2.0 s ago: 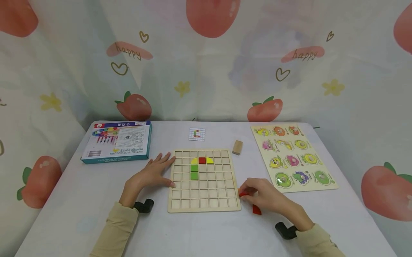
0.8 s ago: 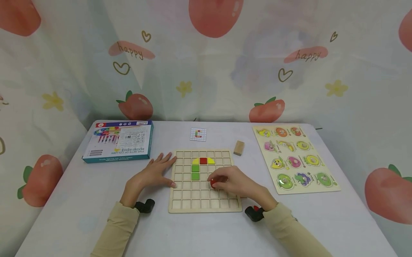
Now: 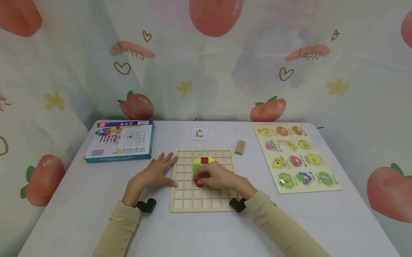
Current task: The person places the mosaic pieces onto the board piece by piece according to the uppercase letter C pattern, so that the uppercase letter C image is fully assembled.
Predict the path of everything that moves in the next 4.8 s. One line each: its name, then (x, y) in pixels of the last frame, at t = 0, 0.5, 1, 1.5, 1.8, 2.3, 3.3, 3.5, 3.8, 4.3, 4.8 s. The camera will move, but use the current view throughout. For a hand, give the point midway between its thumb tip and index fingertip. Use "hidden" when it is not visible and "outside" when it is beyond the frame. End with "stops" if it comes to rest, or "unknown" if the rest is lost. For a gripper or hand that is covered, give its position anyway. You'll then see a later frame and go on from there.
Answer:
orange square mosaic piece: hidden hidden hidden hidden hidden hidden (244, 191) (244, 191) (245, 188) (238, 185) (224, 182)
right hand: (203, 181) (202, 182) (203, 181) (204, 181) (213, 182) (232, 183) (249, 192) (250, 191) (249, 187) (244, 183) (232, 181)

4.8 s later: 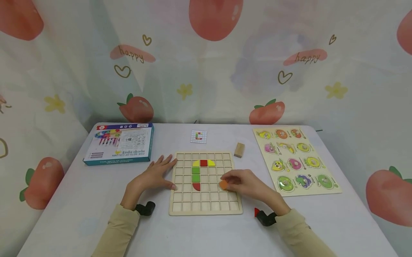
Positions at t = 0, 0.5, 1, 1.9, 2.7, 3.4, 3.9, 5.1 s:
orange square mosaic piece: (223, 184) (214, 184) (206, 185) stops
red quarter-circle mosaic piece: (257, 212) (257, 212) (257, 212) (257, 212) (257, 212) (257, 212) (258, 213) (248, 199)
right hand: (231, 184) (221, 183) (214, 185) (217, 186) (245, 196) (260, 212) (261, 213) (253, 200)

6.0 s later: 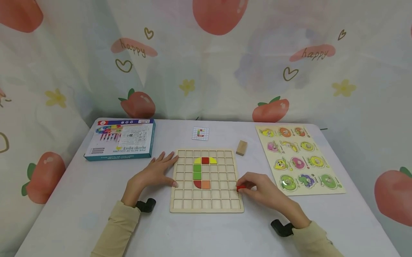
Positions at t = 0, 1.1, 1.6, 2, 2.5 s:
red quarter-circle mosaic piece: (241, 187) (218, 183) (216, 184) stops
right hand: (244, 188) (223, 183) (220, 182) (221, 184) (223, 181)

